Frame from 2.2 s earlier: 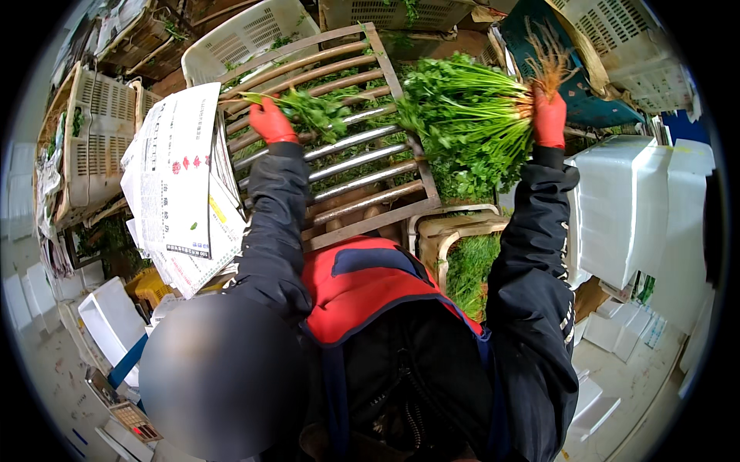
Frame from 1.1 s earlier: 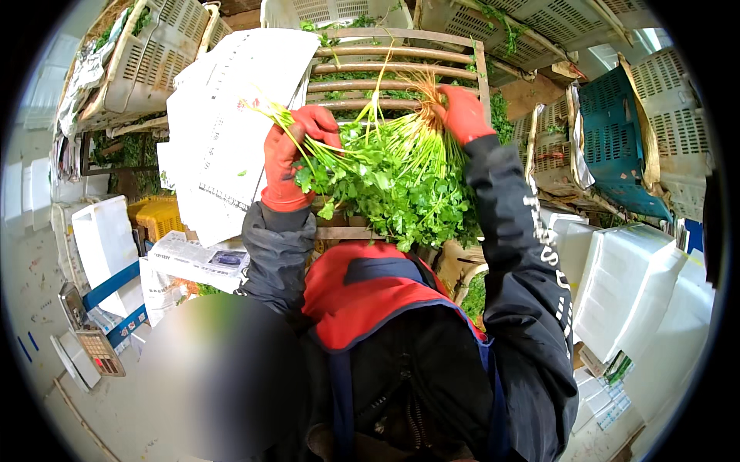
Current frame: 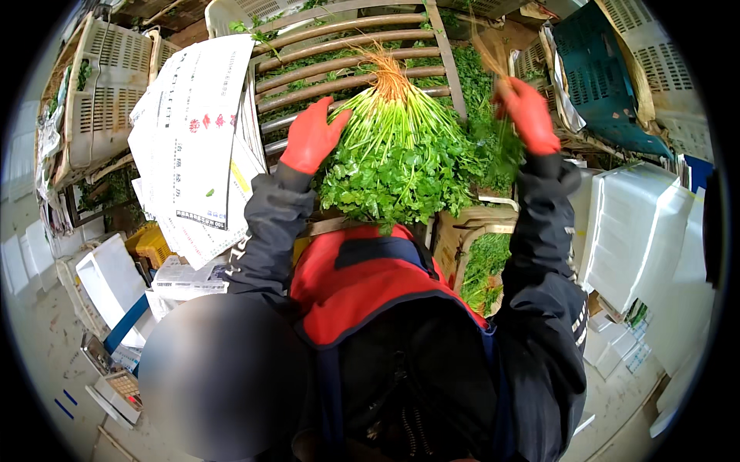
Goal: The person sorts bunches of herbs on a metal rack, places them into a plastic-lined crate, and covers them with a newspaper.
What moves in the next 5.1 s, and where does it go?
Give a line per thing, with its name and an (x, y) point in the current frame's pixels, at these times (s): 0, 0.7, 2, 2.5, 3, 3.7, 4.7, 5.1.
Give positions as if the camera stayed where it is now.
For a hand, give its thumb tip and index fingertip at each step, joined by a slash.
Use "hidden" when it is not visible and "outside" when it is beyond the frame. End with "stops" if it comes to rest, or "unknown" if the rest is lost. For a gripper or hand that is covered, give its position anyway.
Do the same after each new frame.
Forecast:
large bunch of cilantro with roots: (393, 144) (387, 145) (394, 148) (402, 150) (399, 151) (410, 143) (416, 129) (370, 167)
left hand: (346, 111)/(330, 97) (378, 144)/(349, 133) (388, 148)/(354, 140) (388, 147)/(353, 139) (385, 140)/(353, 138) (395, 151)/(359, 143) (411, 146)/(380, 137) (366, 204)/(332, 191)
right hand: (497, 83)/(498, 95) (396, 136)/(415, 110) (383, 104)/(373, 93) (380, 105)/(374, 100) (383, 97)/(385, 90) (452, 99)/(458, 94) (426, 127)/(426, 120) (388, 161)/(384, 145)

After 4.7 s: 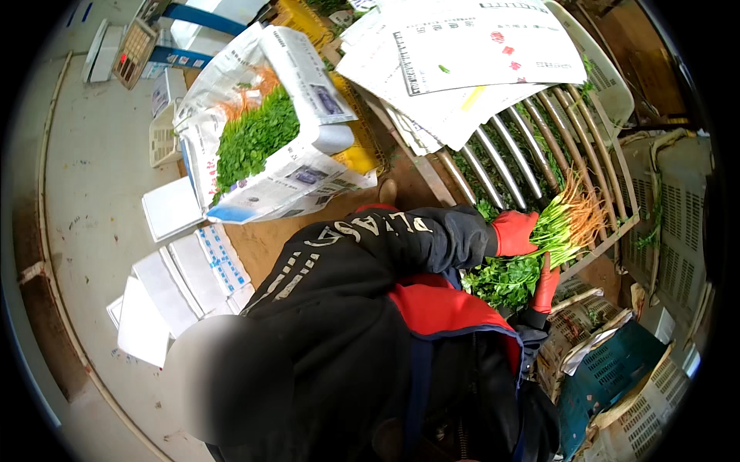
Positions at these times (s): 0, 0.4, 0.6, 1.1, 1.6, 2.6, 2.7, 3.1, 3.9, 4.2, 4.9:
large bunch of cilantro with roots: (541, 245) (516, 223) (414, 187) (199, 166) (224, 166) (226, 155) (236, 157) (224, 151) hidden hidden hidden
left hand: (534, 249)/(530, 218) (497, 238)/(492, 200) (380, 202)/(372, 165) (186, 170)/(181, 168) (219, 164)/(212, 163) (224, 148)/(218, 140) (237, 145)/(232, 140) (216, 143)/(213, 134) (363, 245)/(373, 245) (403, 302)/(411, 307) (435, 313)/(443, 318)
right hand: (548, 254)/(548, 249) (528, 239)/(531, 228) (427, 192)/(440, 177) (194, 161)/(207, 146) (210, 158)/(210, 139) (252, 159)/(249, 147) (266, 165)/(263, 152) (294, 179)/(291, 161) (388, 334)/(392, 333) (383, 322)/(384, 322) (469, 327)/(468, 334)

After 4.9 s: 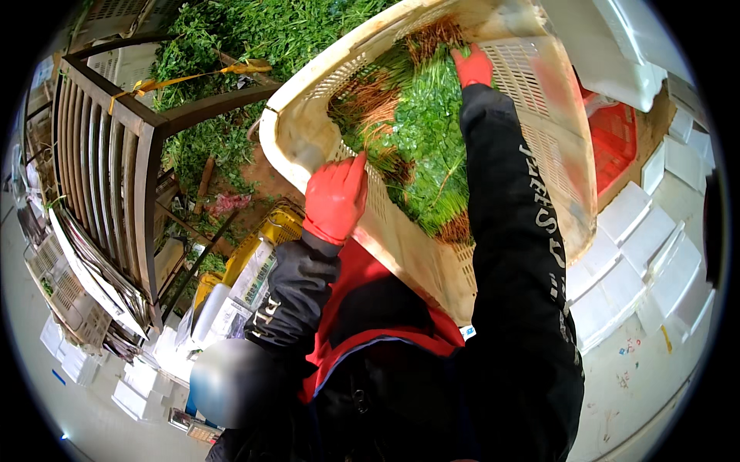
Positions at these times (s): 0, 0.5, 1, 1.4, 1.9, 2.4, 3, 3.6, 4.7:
small bunch of cilantro with roots: (439, 98) (451, 83) (438, 84) (459, 80) (485, 97) (497, 114) (509, 108) (552, 185) (183, 419)
left hand: (362, 173)/(366, 154) (356, 177)/(362, 157) (353, 181)/(359, 161) (371, 189)/(376, 168) (449, 79)/(444, 67) (469, 104)/(469, 97) (463, 84)/(479, 67) (537, 159)/(528, 139) (234, 251)/(244, 196)
right hand: (451, 49)/(470, 45) (460, 48)/(468, 47) (431, 46)/(452, 47) (464, 53)/(471, 48) (468, 68)/(468, 58) (481, 87)/(484, 80) (511, 106)/(510, 103) (569, 159)/(561, 152) (150, 149)/(160, 113)

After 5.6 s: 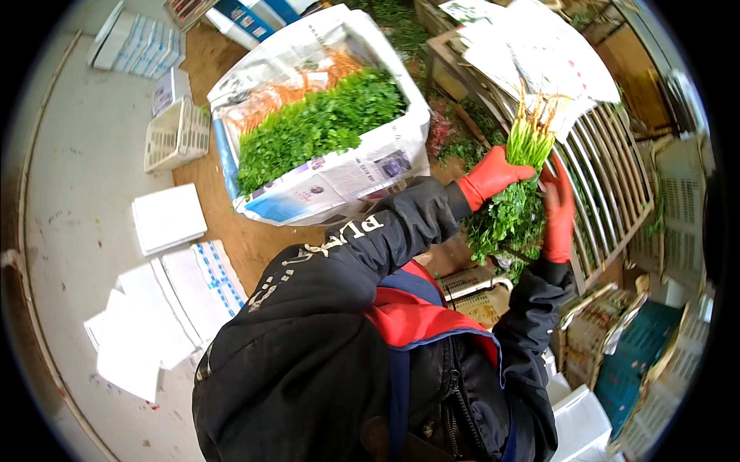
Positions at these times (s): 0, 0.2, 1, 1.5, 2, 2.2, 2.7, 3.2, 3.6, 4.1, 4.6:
small bunch of cilantro with roots: (518, 179) (456, 121) (335, 109) (341, 115) (356, 99) (356, 99) (356, 99) (356, 99) (356, 99) hidden hidden
newspaper sheet with red characters: (561, 52) (561, 52) (561, 52) (561, 52) (561, 53) (561, 55) (585, 117) (563, 136) (571, 150) (334, 71) (278, 116)
left hand: (532, 171)/(536, 161) (469, 117)/(472, 104) (329, 92)/(327, 82) (332, 113)/(339, 104) (328, 113)/(333, 102) (373, 113)/(380, 103) (487, 54)/(468, 36) (518, 101)/(510, 124) (484, 54)/(488, 58) (255, 153)/(259, 145) (238, 196)/(237, 189)
right hand: (546, 182)/(556, 158) (453, 143)/(477, 102) (341, 106)/(338, 87) (349, 109)/(352, 94) (522, 61)/(531, 63) (540, 58)/(541, 60) (618, 208)/(609, 182) (622, 211)/(622, 198) (630, 192)/(627, 176) (422, 58)/(423, 60) (367, 57)/(371, 54)

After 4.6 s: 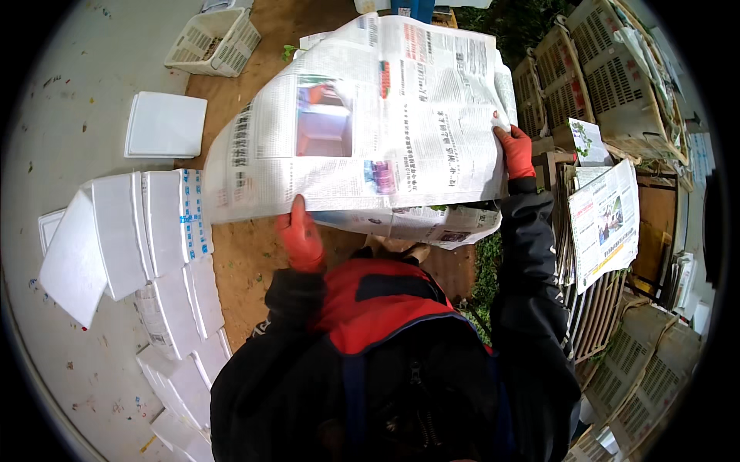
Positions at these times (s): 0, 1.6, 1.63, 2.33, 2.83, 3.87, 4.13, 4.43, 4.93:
newspaper sheet with red characters: (376, 121) (400, 140) (420, 140) stops
leafy bunch of cilantro with roots: hidden hidden hidden (471, 406) (443, 386) (435, 366) (434, 359) (439, 375) (431, 403)
single cilantro sprig: (289, 51) hidden hidden (645, 168) (600, 298) stops
left hand: (303, 202)/(302, 190) (266, 65)/(262, 63) (262, 63)/(258, 61) (628, 193)/(639, 180) (478, 383)/(492, 384) (471, 379)/(480, 380) (470, 379)/(478, 380) (472, 379)/(479, 381) (468, 384)/(474, 386)
right hand: (496, 129)/(497, 124) (460, 219)/(466, 201) (459, 233)/(465, 217) (458, 343)/(470, 339) (448, 370)/(450, 386) (451, 372)/(449, 375) (451, 374)/(448, 377) (444, 389)/(441, 389) (415, 417)/(413, 413)

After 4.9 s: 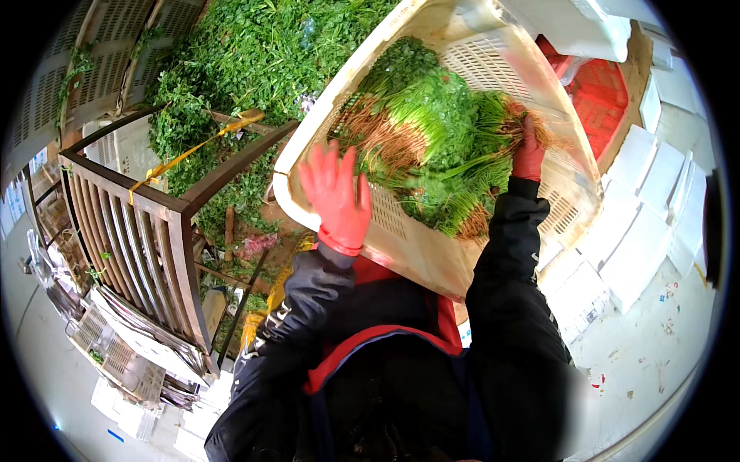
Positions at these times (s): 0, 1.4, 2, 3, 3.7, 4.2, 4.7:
leafy bunch of cilantro with roots: (476, 129) (185, 377) (164, 419) (179, 393) (151, 444) outside (59, 393)
left hand: (368, 173)/(359, 148) (118, 403)/(113, 328) (110, 353)/(106, 301) (112, 313)/(125, 273) (110, 357)/(108, 304) (132, 384)/(95, 341) unknown

